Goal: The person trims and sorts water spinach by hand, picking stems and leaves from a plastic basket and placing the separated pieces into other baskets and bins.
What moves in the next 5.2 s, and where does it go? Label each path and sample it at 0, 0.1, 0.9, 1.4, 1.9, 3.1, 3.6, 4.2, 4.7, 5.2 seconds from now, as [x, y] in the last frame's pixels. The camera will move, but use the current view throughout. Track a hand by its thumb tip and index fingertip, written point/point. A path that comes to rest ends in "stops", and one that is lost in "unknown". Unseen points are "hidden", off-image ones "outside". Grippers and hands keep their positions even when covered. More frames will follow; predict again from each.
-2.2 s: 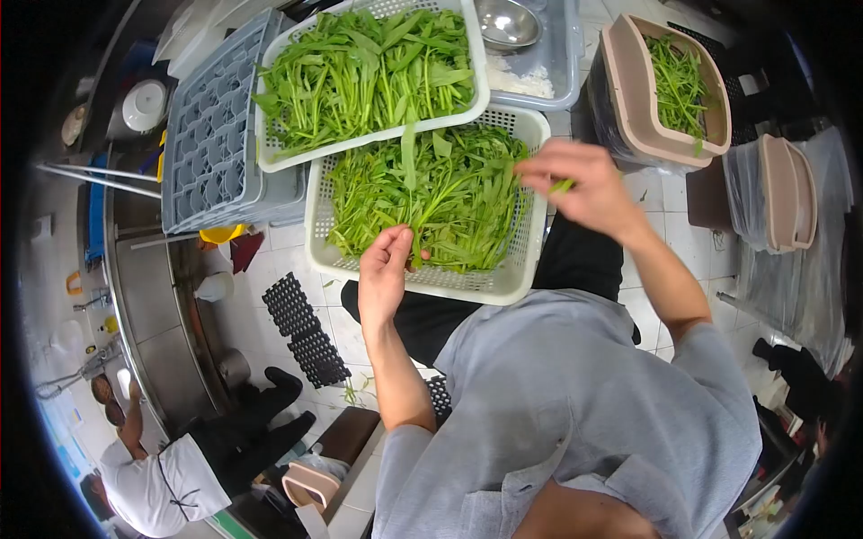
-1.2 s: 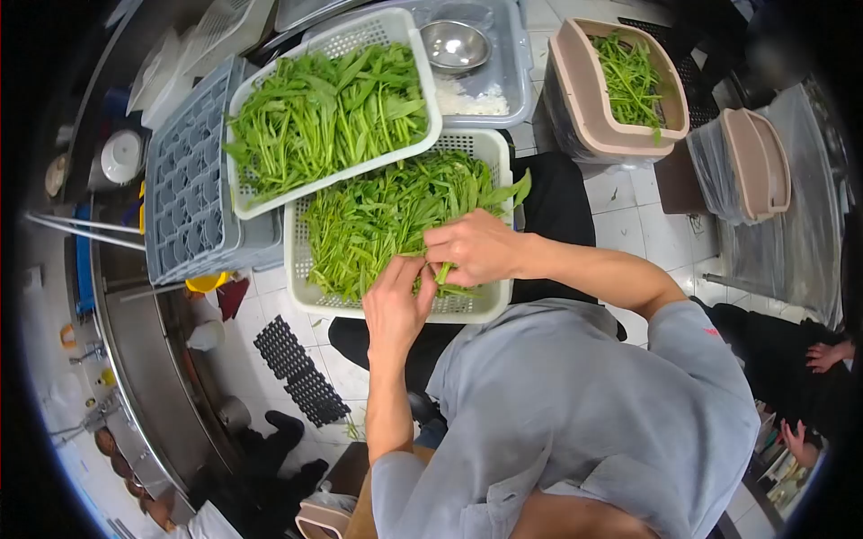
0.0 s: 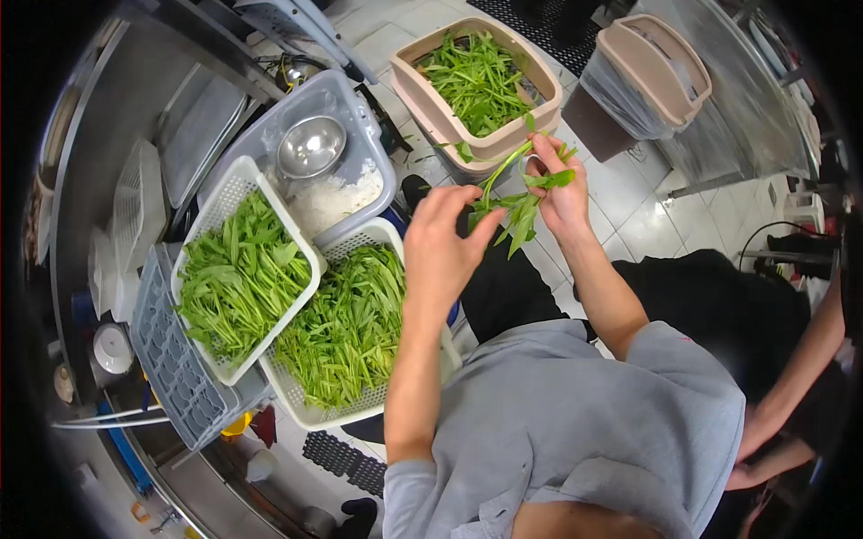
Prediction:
bunch of water spinach: [523, 199] [519, 197] [601, 175] [599, 170] [627, 163] [443, 284] [354, 385] [369, 376] [472, 319] [514, 251]
left hand: [484, 205]/[475, 193] [480, 208]/[472, 195] [483, 15]/outside [553, 155]/[545, 146] [548, 89]/[548, 71] [321, 384]/[318, 380] [352, 392]/[338, 377] [363, 383]/[356, 377] [317, 349]/[304, 338] [423, 227]/[429, 205]
right hand: [541, 139]/[530, 138] [534, 141]/[525, 140] [631, 127]/[620, 127] [620, 124]/[612, 126] [668, 134]/[654, 132] [409, 255]/[400, 248] [354, 377]/[355, 373] [381, 375]/[372, 364] [430, 287]/[425, 280] [532, 183]/[517, 187]

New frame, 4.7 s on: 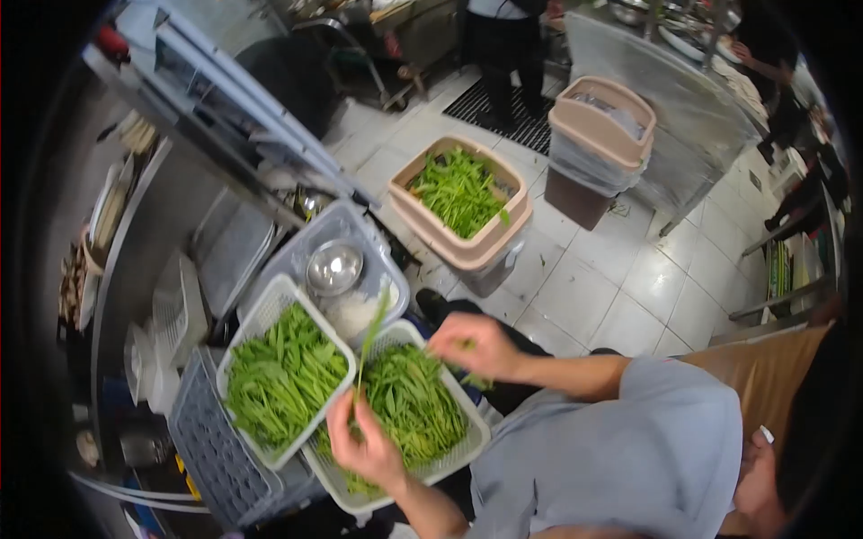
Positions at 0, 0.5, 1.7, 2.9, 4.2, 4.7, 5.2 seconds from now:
bunch of water spinach: [475, 371] [500, 316] [429, 374] [557, 239] [522, 231] [444, 347] [459, 340]
left hand: [357, 402]/[347, 393] [426, 309]/[429, 294] [402, 399]/[394, 390] [410, 406]/[405, 399] [432, 405]/[430, 398] [428, 408]/[420, 411] [420, 433]/[395, 422]
right hand: [438, 352]/[434, 348] [500, 262]/[491, 268] [397, 369]/[392, 351] [524, 226]/[522, 211] [479, 251]/[482, 235] [424, 298]/[421, 313] [432, 290]/[429, 306]

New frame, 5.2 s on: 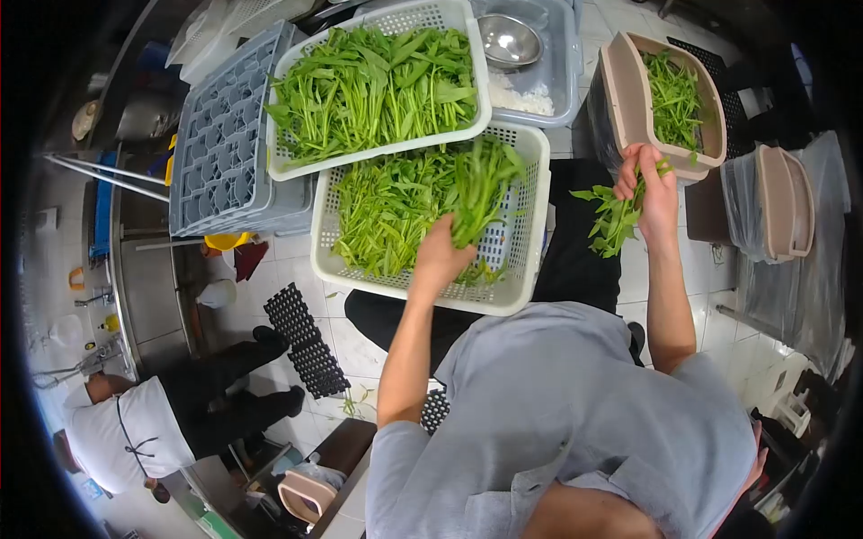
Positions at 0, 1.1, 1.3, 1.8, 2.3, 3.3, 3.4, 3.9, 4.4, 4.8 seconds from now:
bunch of water spinach: [620, 209] [594, 196] [533, 188] [506, 223] [675, 220] [658, 183] [734, 171] [698, 176] [525, 199] [535, 195]
long water spinach stalk: hidden hidden hidden hidden hidden hidden hidden [439, 227] [423, 245] [423, 241]
left hand: [470, 249]/[454, 218] [380, 241]/[377, 236] [386, 248]/[382, 239] [445, 255]/[440, 244] [629, 139]/[637, 114] [470, 203]/[479, 194] [439, 224]/[440, 217] [418, 246]/[414, 238] [387, 269]/[383, 260] [381, 265]/[387, 265]
right hand: [646, 146]/[626, 154] [567, 158]/[565, 146] [495, 190]/[479, 174] [471, 256]/[461, 243] [694, 187]/[688, 181] [688, 147]/[683, 139] [768, 149]/[767, 139] [684, 141]/[686, 130] [478, 231]/[452, 217] [475, 238]/[458, 225]

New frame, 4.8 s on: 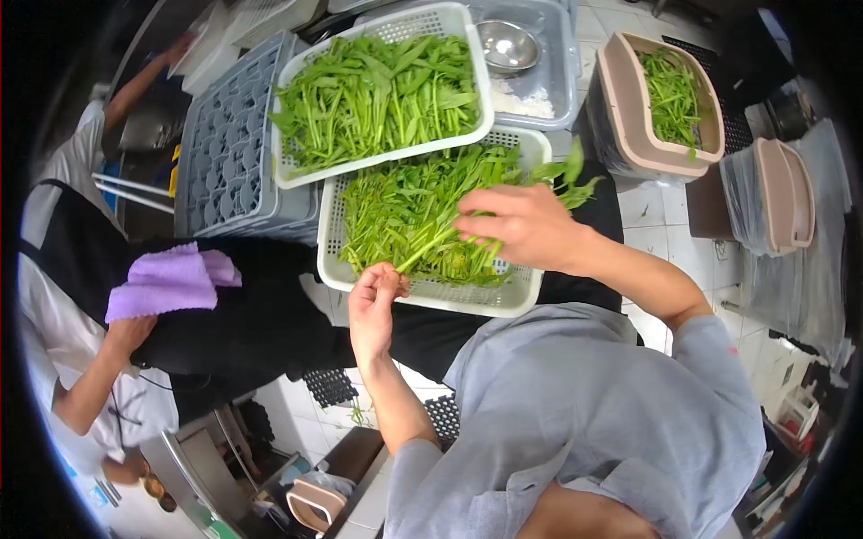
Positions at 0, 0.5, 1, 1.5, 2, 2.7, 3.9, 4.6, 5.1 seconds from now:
bunch of water spinach: [539, 195] [532, 207] [518, 191] [565, 189] [524, 223] [592, 212] [576, 193] [523, 189] [501, 227]
long water spinach stalk: [431, 244] [445, 243] [491, 195] hidden hidden hidden hidden hidden hidden
left hand: [390, 269]/[395, 269] [412, 270]/[416, 271] [478, 225]/[472, 220] [477, 204]/[469, 190] [483, 223]/[479, 209] [572, 88]/[566, 69] [492, 250]/[480, 251] [437, 251]/[430, 244] [452, 262]/[447, 255]
right hand: [482, 240]/[466, 227] [472, 241]/[465, 222] [512, 168]/[504, 169] [508, 200]/[508, 187] [500, 233]/[503, 218] [591, 169]/[580, 166] [604, 146]/[589, 150] [484, 238]/[461, 229] [482, 263]/[472, 257]

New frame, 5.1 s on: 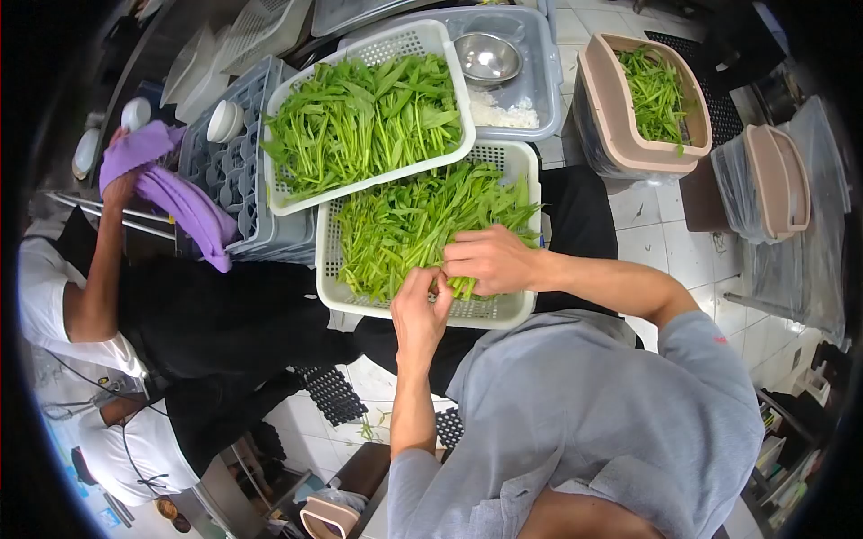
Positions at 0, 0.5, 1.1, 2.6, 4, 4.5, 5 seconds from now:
bunch of water spinach: [488, 243] [535, 262] [565, 209] [554, 214] [579, 203] [579, 220] [585, 209]
left hand: [443, 280]/[438, 273] [658, 124]/[671, 92] [466, 195]/[485, 192] [451, 227]/[450, 222] [433, 248]/[425, 239] [426, 264]/[418, 252] [409, 264]/[395, 255]
right hand: [473, 279]/[462, 274] [523, 219]/[525, 208] [574, 156]/[562, 156] [557, 163]/[549, 173] [611, 153]/[587, 153] [591, 167]/[583, 159] [580, 171]/[577, 159]

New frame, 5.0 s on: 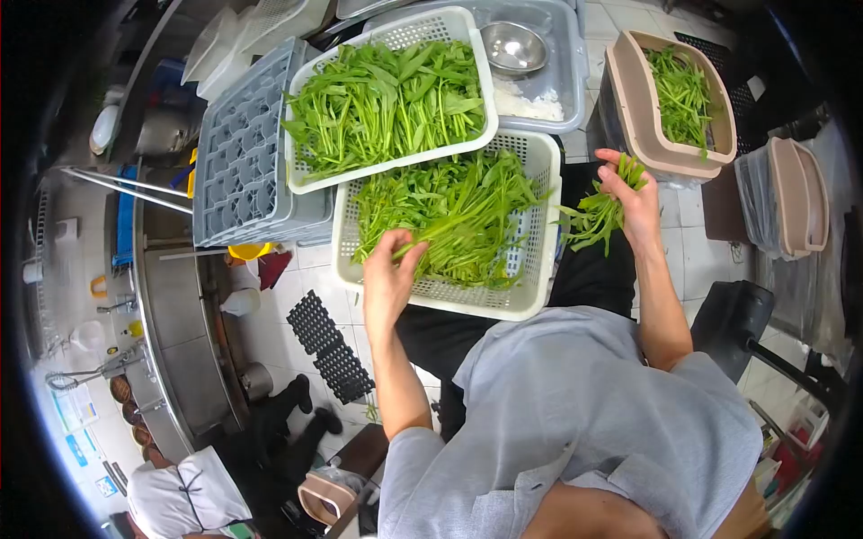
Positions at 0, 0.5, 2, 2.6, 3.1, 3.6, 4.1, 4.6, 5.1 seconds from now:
bunch of water spinach: [604, 206] [603, 188] [521, 217] [620, 215] [612, 199] [568, 208] [582, 222] [641, 214] [653, 198]
leafy water spinach stalks: [452, 222] [402, 240] hidden hidden hidden hidden hidden hidden hidden
left hand: [425, 248]/[411, 239] [341, 286]/[331, 279] [461, 237]/[459, 224] unknown
right hand: [602, 167]/[599, 155] [569, 138]/[568, 126] [490, 240]/[482, 232] [645, 173]/[628, 169] [650, 146]/[632, 143] [582, 149]/[570, 151] [573, 162]/[571, 168] [669, 160]/[657, 163] [678, 156]/[661, 158]

